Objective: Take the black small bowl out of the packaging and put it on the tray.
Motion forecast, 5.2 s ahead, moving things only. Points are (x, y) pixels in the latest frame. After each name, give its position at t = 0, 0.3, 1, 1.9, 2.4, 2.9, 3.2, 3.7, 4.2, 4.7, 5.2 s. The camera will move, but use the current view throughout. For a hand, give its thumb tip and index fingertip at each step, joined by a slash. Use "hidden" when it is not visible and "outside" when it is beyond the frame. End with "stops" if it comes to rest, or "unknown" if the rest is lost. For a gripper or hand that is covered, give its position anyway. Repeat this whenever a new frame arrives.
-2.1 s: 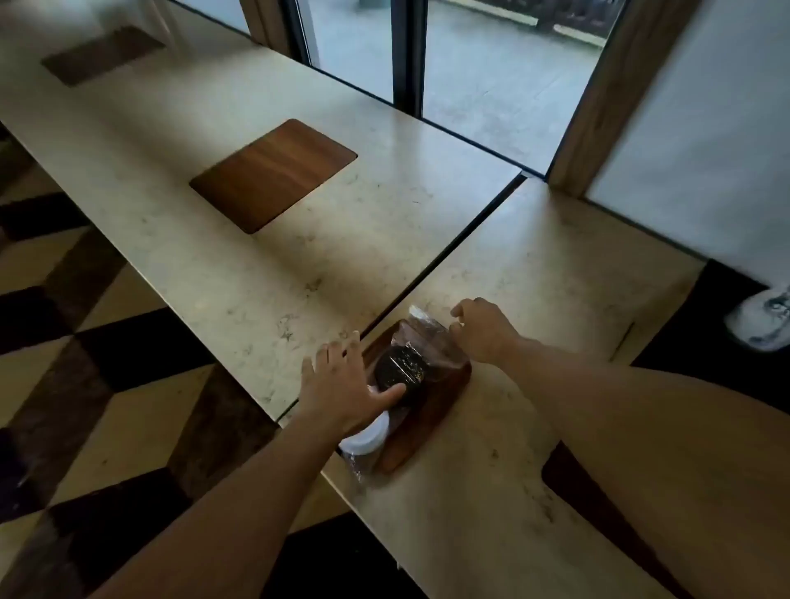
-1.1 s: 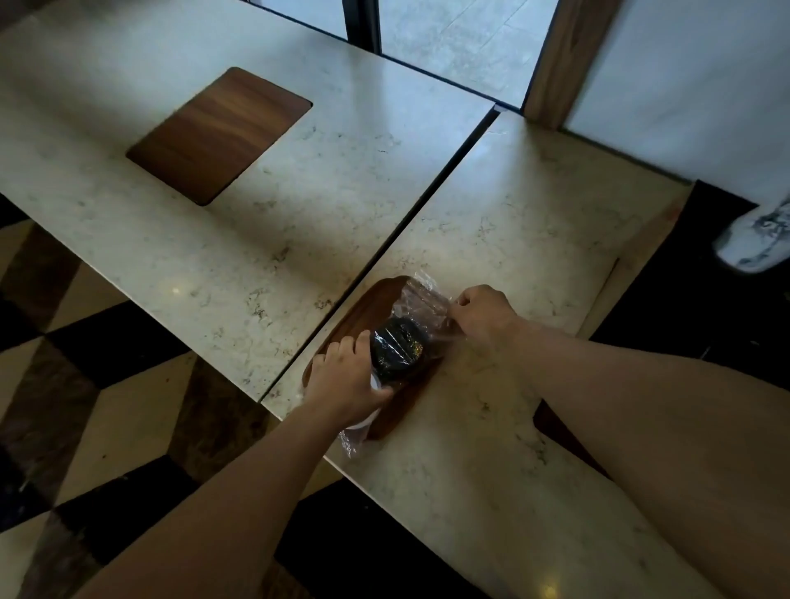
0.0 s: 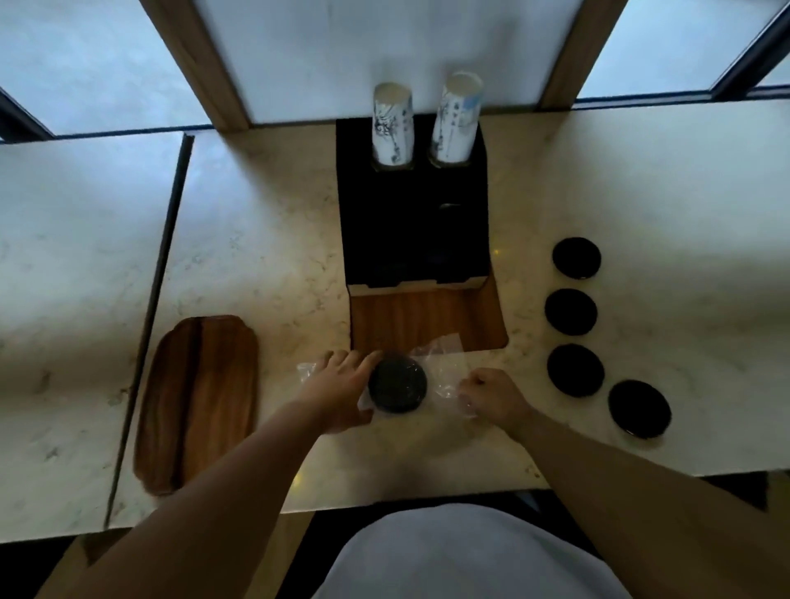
clear plastic bag: (401, 379) (404, 384) (435, 387) (434, 389) (439, 389) (435, 388) (429, 390) (418, 381) stops
black round lid (small bowl): (397, 384) (400, 384) (422, 388) (424, 387) (424, 388) (418, 386) (409, 387) (400, 379) (415, 380) (423, 379) (428, 381)
left hand: (375, 418)/(379, 350) (380, 422)/(383, 346) (445, 417)/(418, 343) (443, 417)/(417, 344) (444, 416)/(417, 342) (427, 426)/(418, 338) (408, 426)/(400, 337) (390, 420)/(387, 349) (388, 388)/(390, 373) (394, 414)/(391, 341) (410, 420)/(414, 346)
right hand: (462, 387)/(460, 397) (464, 387)/(464, 397) (441, 364)/(454, 368) (464, 370)/(467, 380) (503, 368)/(504, 383) (491, 355)/(483, 360) (485, 378)/(475, 376) (481, 381)/(472, 379) (478, 376)/(470, 375) stops

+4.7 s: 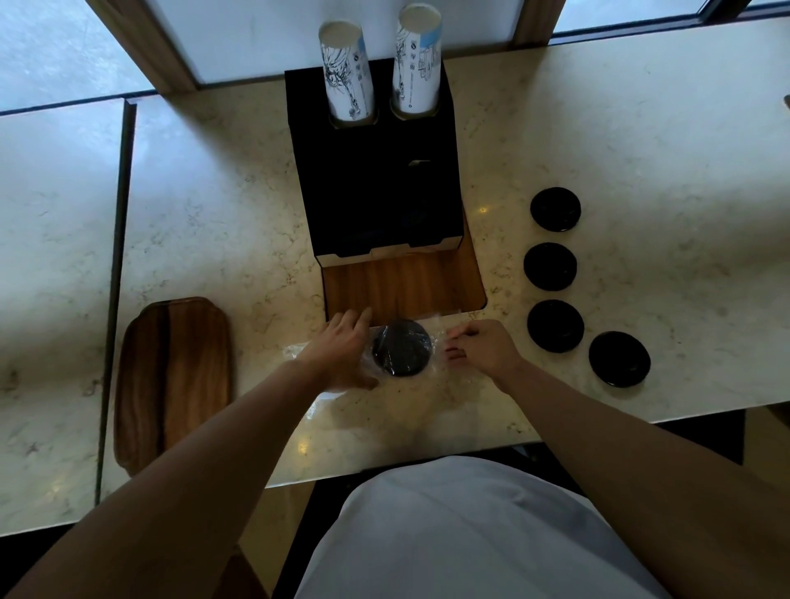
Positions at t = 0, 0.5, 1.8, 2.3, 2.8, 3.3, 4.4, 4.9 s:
black round lid (small bowl): (401, 347) (406, 349) (420, 350) (423, 351) (428, 353) (436, 354) (452, 351) (471, 309)
left hand: (375, 384)/(367, 311) (391, 388)/(391, 314) (385, 355)/(390, 350) (384, 353)/(393, 348) (385, 355)/(392, 350) (383, 354)/(395, 349) (395, 373)/(384, 333) (395, 373)/(374, 324)
right hand: (457, 340)/(450, 341) (456, 341)/(448, 342) (439, 342)/(438, 349) (443, 349)/(445, 348) (448, 354)/(452, 345) (458, 354)/(460, 354) (465, 349)/(466, 335) (486, 303)/(483, 299)

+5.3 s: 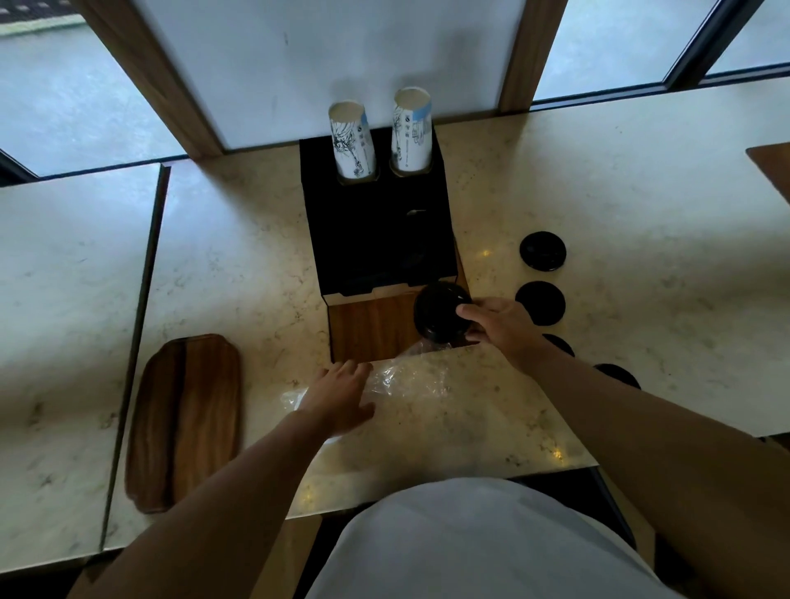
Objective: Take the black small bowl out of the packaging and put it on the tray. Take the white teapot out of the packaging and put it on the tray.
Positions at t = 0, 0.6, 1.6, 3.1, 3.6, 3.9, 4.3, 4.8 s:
clear plastic bag: (389, 380) (370, 360) (371, 338) (349, 354) (356, 366) (364, 368) (366, 373) (377, 384)
black round lid (small bowl): (442, 312) (414, 247) (410, 242) stops
white round lid (teapot): (321, 404) (328, 416) (333, 392) (331, 391) (336, 387) (349, 388) (355, 393) (382, 386)
left hand: (374, 401)/(370, 364) (353, 375)/(359, 355) (357, 368)/(358, 355) (359, 423)/(314, 346) (327, 419)/(315, 378) (322, 412)/(323, 381) (369, 434)/(335, 353) (350, 402)/(356, 377)
right hand: (456, 306)/(458, 305) (426, 242)/(433, 249) (419, 240)/(425, 253) (419, 341)/(405, 337) (432, 354)/(421, 352) (435, 353)/(425, 354) (444, 354)/(428, 356) (445, 372)/(429, 369)

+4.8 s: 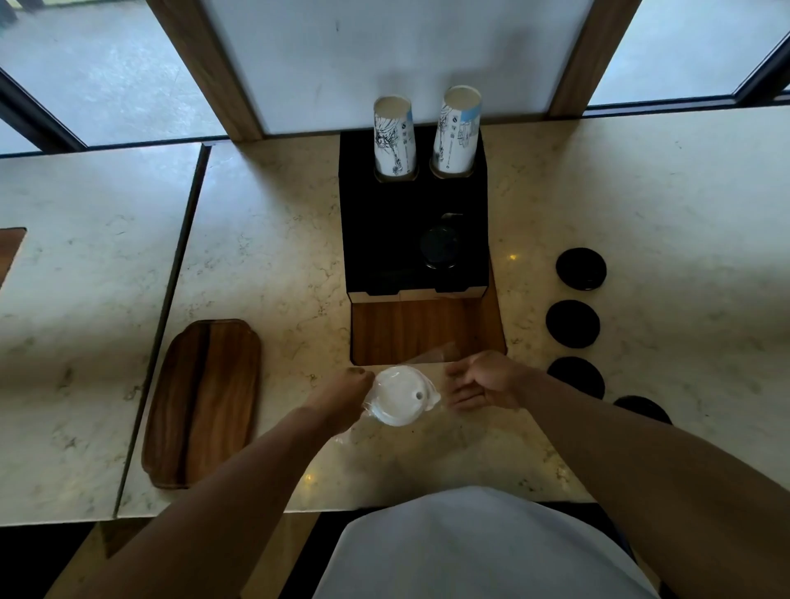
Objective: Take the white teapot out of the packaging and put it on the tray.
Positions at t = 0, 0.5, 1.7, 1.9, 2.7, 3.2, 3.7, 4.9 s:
clear plastic bag: (395, 393) (394, 398) (390, 399) (387, 394) (361, 399) stops
white round lid (teapot): (400, 395) (407, 399) (419, 390) (426, 371) (439, 333) (434, 333) (389, 264) (385, 261)
left hand: (364, 404)/(373, 378) (397, 443)/(385, 353) (383, 398)/(383, 388) (375, 394)/(372, 384) (408, 317)/(407, 336) (414, 325)/(411, 332) (361, 262)/(358, 266) (352, 224)/(365, 250)
right hand: (464, 385)/(448, 380) (460, 392)/(447, 382) (435, 380)/(442, 391) (444, 363)/(447, 376) (458, 327)/(459, 331) (453, 324)/(458, 325) (404, 256)/(413, 256) (376, 267)/(389, 265)

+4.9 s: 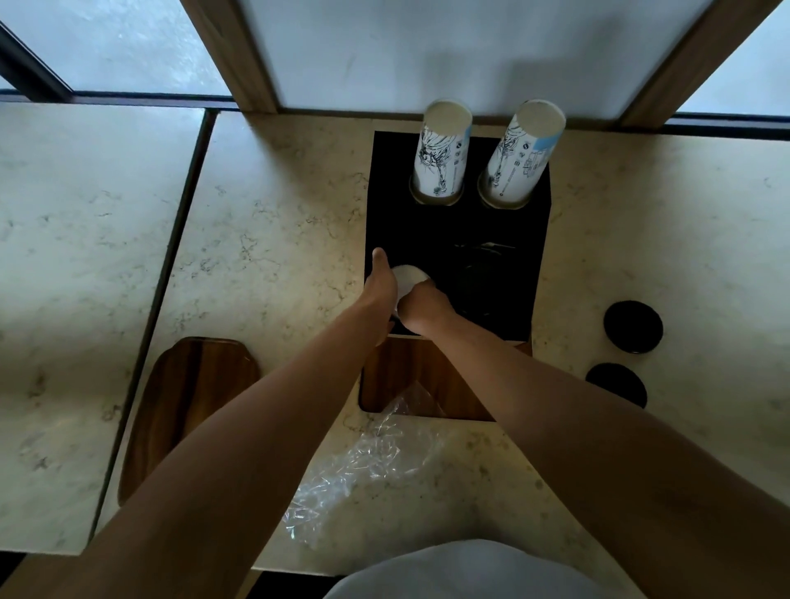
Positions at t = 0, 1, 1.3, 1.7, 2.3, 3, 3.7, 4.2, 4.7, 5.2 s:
clear plastic bag: (364, 459) (364, 459) (364, 459) (364, 459) (341, 477) (346, 464) (307, 455) (279, 453) (296, 405) (296, 405)
left hand: (379, 250)/(388, 275) (398, 244)/(393, 281) (375, 288)/(365, 309) (342, 396)/(334, 424) (261, 496)/(279, 505) (301, 497)/(302, 500) (211, 505)/(227, 516) (214, 539)/(222, 545) (222, 525)/(203, 531) (383, 436)/(369, 407)
right hand: (400, 300)/(414, 294) (424, 294)/(433, 285) (433, 323)/(434, 325) (443, 392)/(448, 410) (404, 423)/(409, 434) (392, 403)/(391, 415) (337, 383)/(334, 371) (294, 371)/(294, 346) (348, 377)/(353, 362) (483, 398)/(490, 382)

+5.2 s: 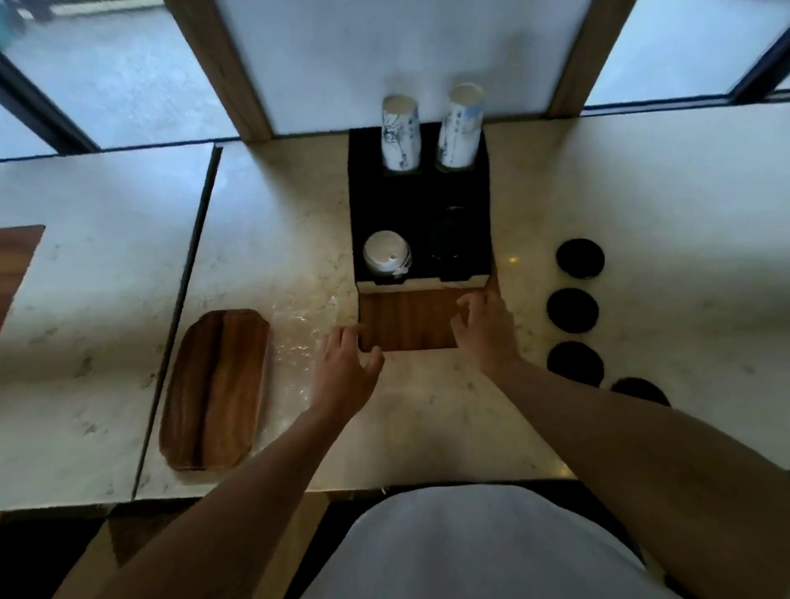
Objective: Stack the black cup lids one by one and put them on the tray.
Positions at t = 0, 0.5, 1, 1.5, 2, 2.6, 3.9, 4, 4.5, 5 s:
black cup lid: (575, 364) (575, 364) (572, 365) (567, 354) (559, 373) (546, 374) (532, 374) (531, 370) (523, 366) (527, 340)
black cup lid: (641, 393) (641, 393) (641, 393) (641, 393) (637, 405) (630, 407) (555, 373) (546, 367) (530, 362) (534, 336)
left hand: (379, 349)/(366, 332) (508, 340)/(498, 324) (547, 367)/(535, 368) (555, 357)/(543, 343) (549, 376)/(548, 361) (538, 376)/(538, 369) (526, 371)/(530, 368) (521, 368)/(526, 364) (525, 363)/(528, 357) (533, 349)/(527, 334)
right hand: (458, 315)/(463, 305) (593, 362)/(606, 356) (580, 373)/(604, 366) (574, 362)/(597, 361) (643, 402)/(674, 398) (637, 404)/(662, 410) (566, 381)/(580, 374) (555, 379)/(570, 374) (548, 362)/(555, 367) (558, 338)/(552, 337)

